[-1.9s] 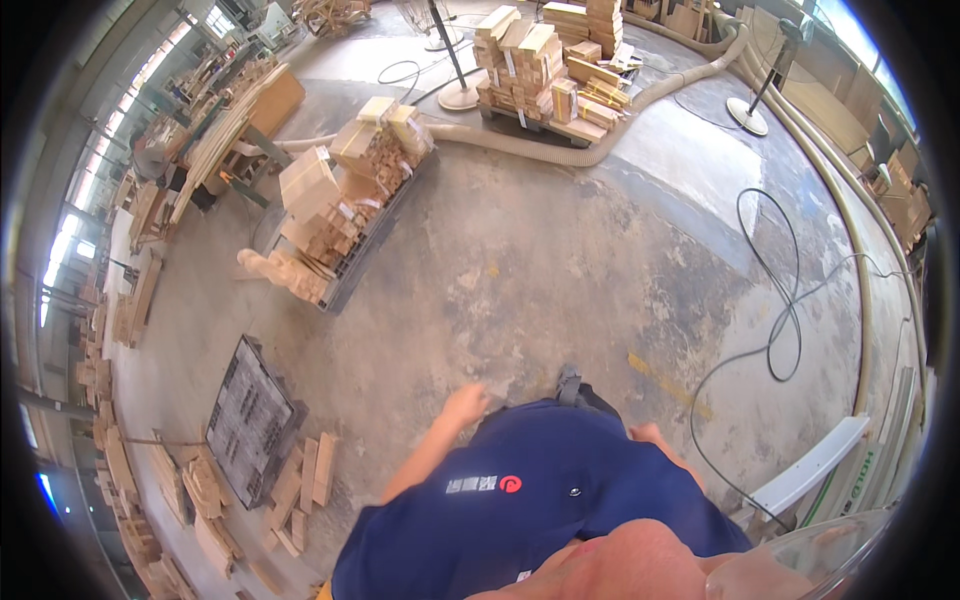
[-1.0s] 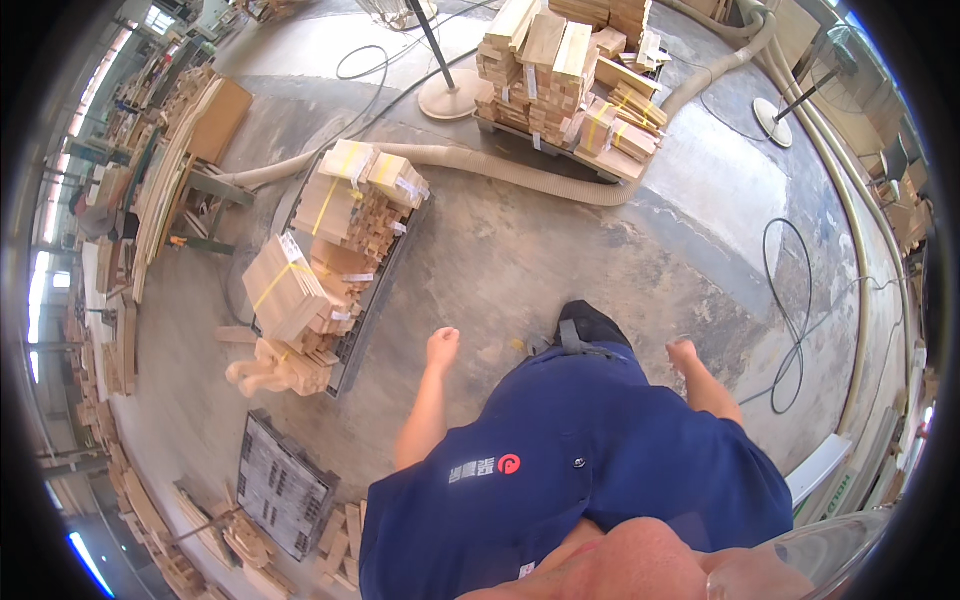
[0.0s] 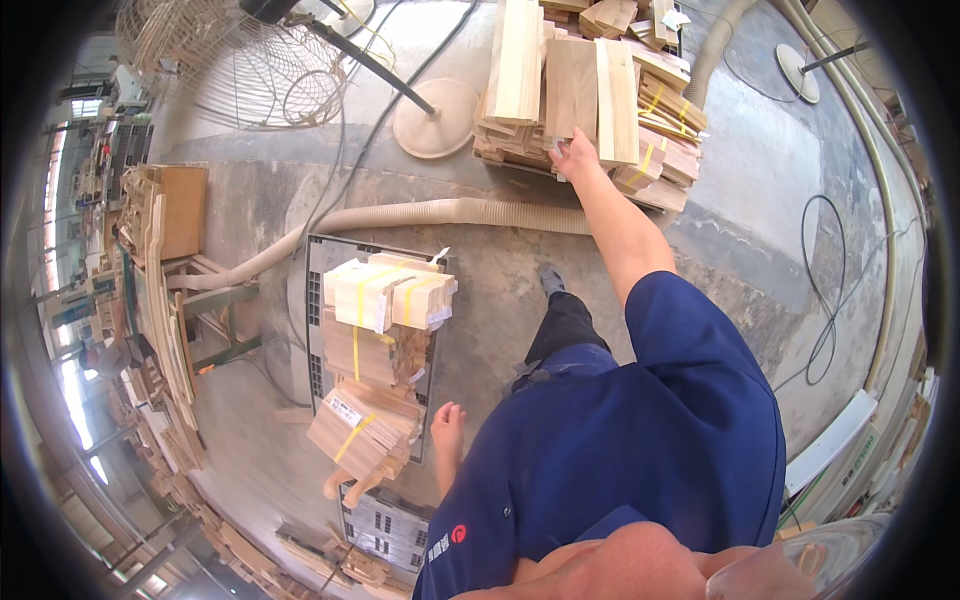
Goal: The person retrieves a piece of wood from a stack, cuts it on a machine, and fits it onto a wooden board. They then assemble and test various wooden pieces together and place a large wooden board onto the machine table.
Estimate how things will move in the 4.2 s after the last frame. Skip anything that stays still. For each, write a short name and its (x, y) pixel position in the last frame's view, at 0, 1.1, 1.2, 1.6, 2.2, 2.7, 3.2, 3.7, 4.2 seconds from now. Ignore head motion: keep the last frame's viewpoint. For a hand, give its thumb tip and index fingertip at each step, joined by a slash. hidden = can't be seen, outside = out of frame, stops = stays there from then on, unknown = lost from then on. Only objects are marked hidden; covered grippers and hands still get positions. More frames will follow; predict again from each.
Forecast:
small rectangular wooden board: (571, 90) (674, 328) (674, 363) (680, 439) (705, 532) (640, 533) (593, 530) hidden hidden
left hand: (455, 406)/(453, 402) (451, 361)/(450, 359) (457, 366)/(456, 363) (483, 379)/(479, 375) (624, 431)/(619, 419) (732, 489)/(730, 481) outside outside outside
right hand: (574, 127)/(568, 132) (677, 401)/(671, 375) (670, 436)/(670, 410) (658, 502)/(665, 498) (677, 562)/(683, 563) (548, 520)/(543, 519) (598, 543)/(587, 540) (608, 553)/(599, 552) (629, 591)/(622, 589)

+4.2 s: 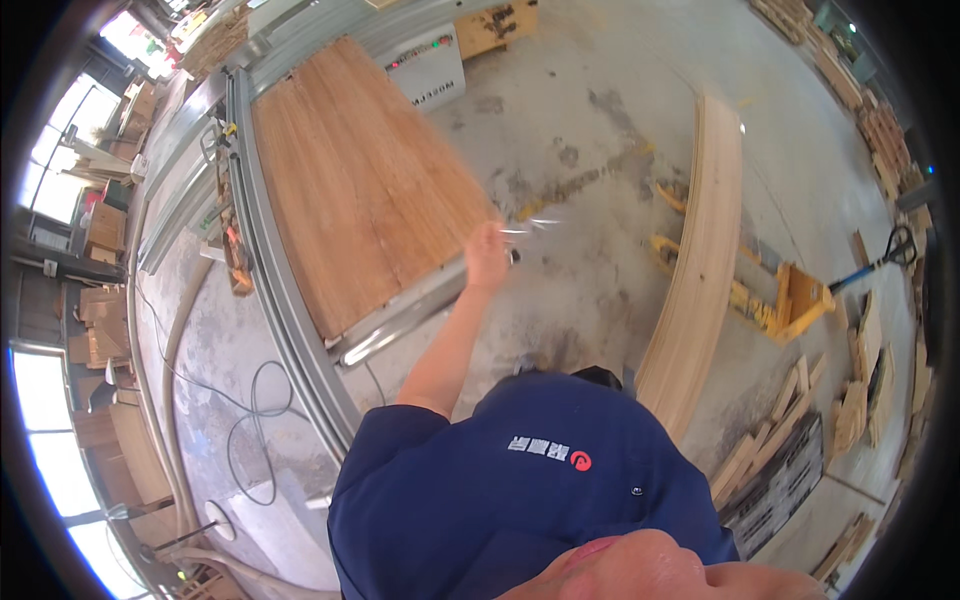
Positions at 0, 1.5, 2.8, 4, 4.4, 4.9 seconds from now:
small rectangular wooden board: hidden (522, 54) (341, 36) (339, 8) stops
eyeglasses with black arms: (525, 229) (442, 55) (344, 42) outside hidden hidden
left hand: (498, 231)/(502, 238) (415, 61)/(420, 66) (344, 45)/(346, 47) outside outside (353, 57)/(342, 63)
right hand: (647, 389)/(653, 396) (534, 49)/(544, 60) (354, 14)/(353, 25) outside outside (429, 45)/(427, 48)

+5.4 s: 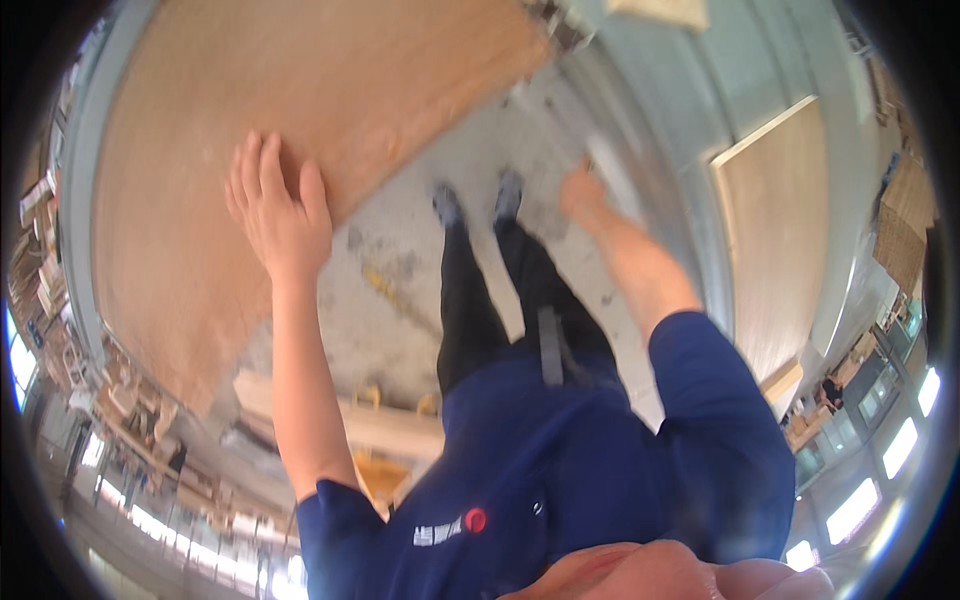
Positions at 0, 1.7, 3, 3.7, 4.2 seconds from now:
left hand: (309, 168)/(278, 139) (303, 164)/(269, 136) (301, 171)/(269, 143) (335, 75)/(311, 46) (305, 65)/(277, 42)
right hand: (570, 190)/(574, 181) (620, 231)/(623, 223) (615, 274)/(596, 276) (686, 341)/(685, 343) (696, 336)/(680, 335)

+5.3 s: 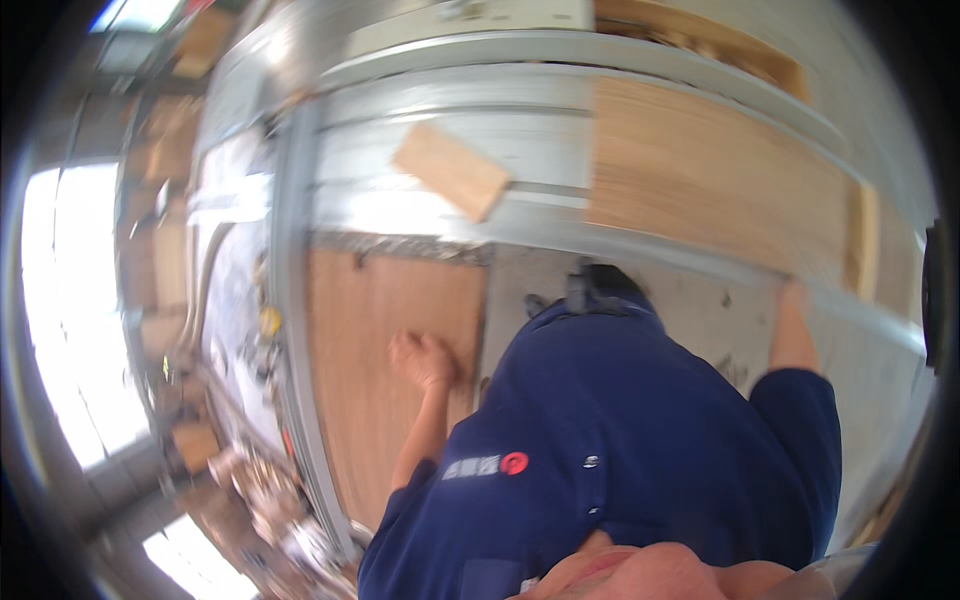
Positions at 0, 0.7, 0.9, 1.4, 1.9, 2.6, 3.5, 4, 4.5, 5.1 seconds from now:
small rectangular wooden board: (451, 169) (437, 175) (437, 160) (363, 110) (346, 108) stops
left hand: (426, 337)/(411, 335) (497, 246)/(468, 211) (489, 210)/(459, 179) (411, 125)/(373, 118) (392, 125)/(355, 118) (391, 128)/(356, 120) (391, 125)/(356, 118) stops
right hand: (781, 279)/(793, 279) (806, 267)/(814, 255) (831, 226)/(844, 214) (447, 126)/(427, 112) (387, 121)/(381, 110) unknown

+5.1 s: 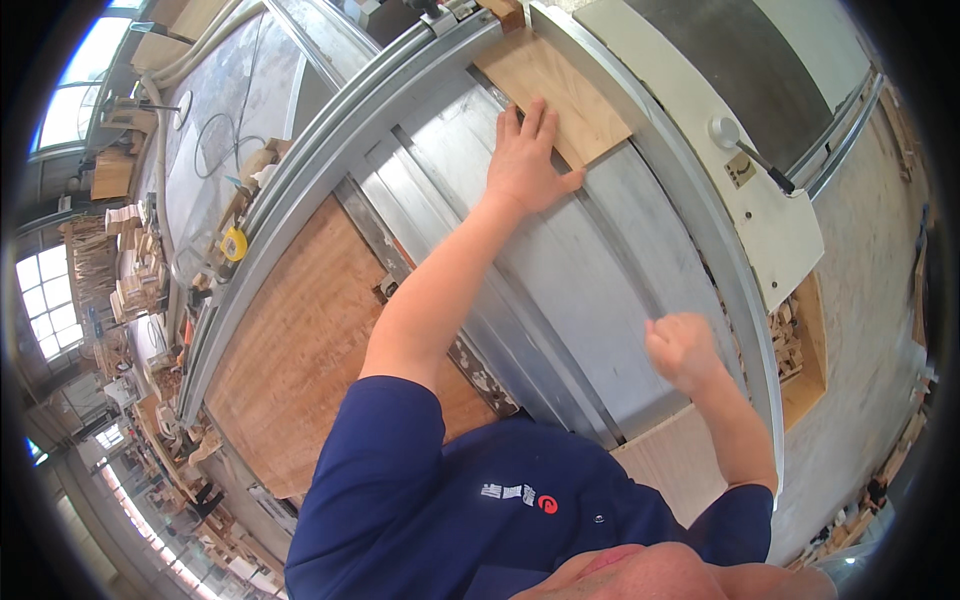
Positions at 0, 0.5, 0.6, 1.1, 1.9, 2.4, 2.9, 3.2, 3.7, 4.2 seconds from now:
small rectangular wooden board: (554, 96) (551, 96) (550, 97) (555, 97) (553, 97) (552, 94) (551, 95) (551, 93) (552, 92) (563, 144)
left hand: (578, 170)/(551, 112) (576, 171)/(551, 113) (575, 171)/(551, 113) (575, 171)/(551, 113) (573, 168)/(546, 114) (572, 166)/(545, 111) (570, 167)/(544, 113) (571, 168)/(545, 113) (578, 164)/(551, 112) (585, 228)/(560, 167)
right hand: (702, 301)/(709, 311) (680, 306)/(686, 315) (683, 307)/(689, 317) (626, 269)/(634, 263) (588, 182)/(589, 152) (588, 179)/(588, 151) (588, 179)/(588, 151) (589, 180)/(588, 151) (598, 181)/(594, 151) (606, 236)/(606, 211)

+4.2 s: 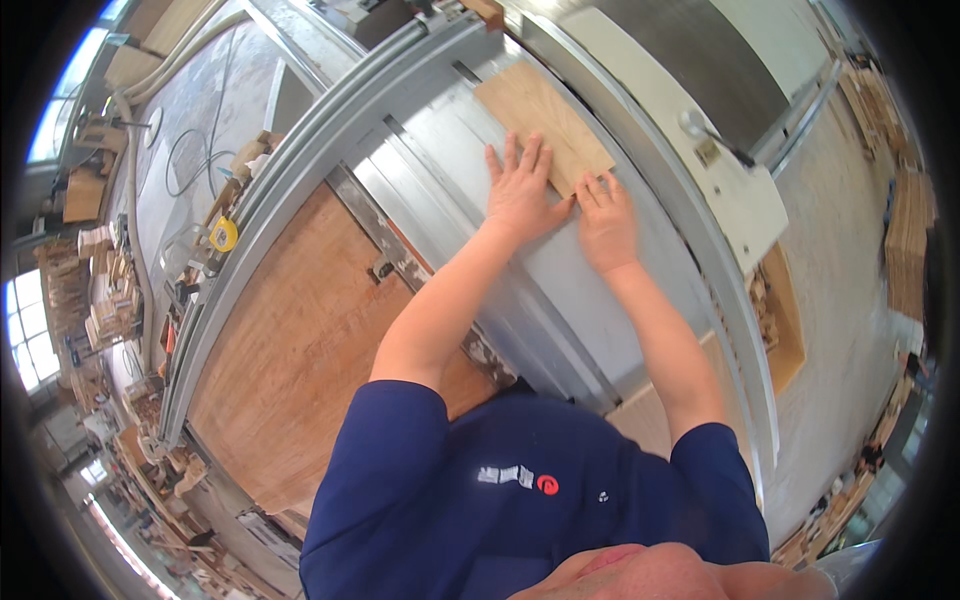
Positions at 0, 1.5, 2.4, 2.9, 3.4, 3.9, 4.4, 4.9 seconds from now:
small rectangular wooden board: (545, 126) (571, 387) (607, 390) (661, 490) (612, 542) (638, 548) (682, 504) (698, 497)
left hand: (568, 200)/(543, 146) (550, 385)/(567, 360) (605, 412)/(607, 384) (636, 507)/(660, 487) (587, 555)/(617, 553) (648, 543)/(655, 525) (702, 501)/(708, 481) (742, 498)/(751, 484)
right hand: (588, 205)/(586, 182) (600, 393)/(633, 375) (630, 399)/(647, 371) (651, 499)/(663, 470) (608, 553)/(613, 534) (637, 565)/(639, 550) (661, 550)/(666, 540) (678, 547)/(680, 536)

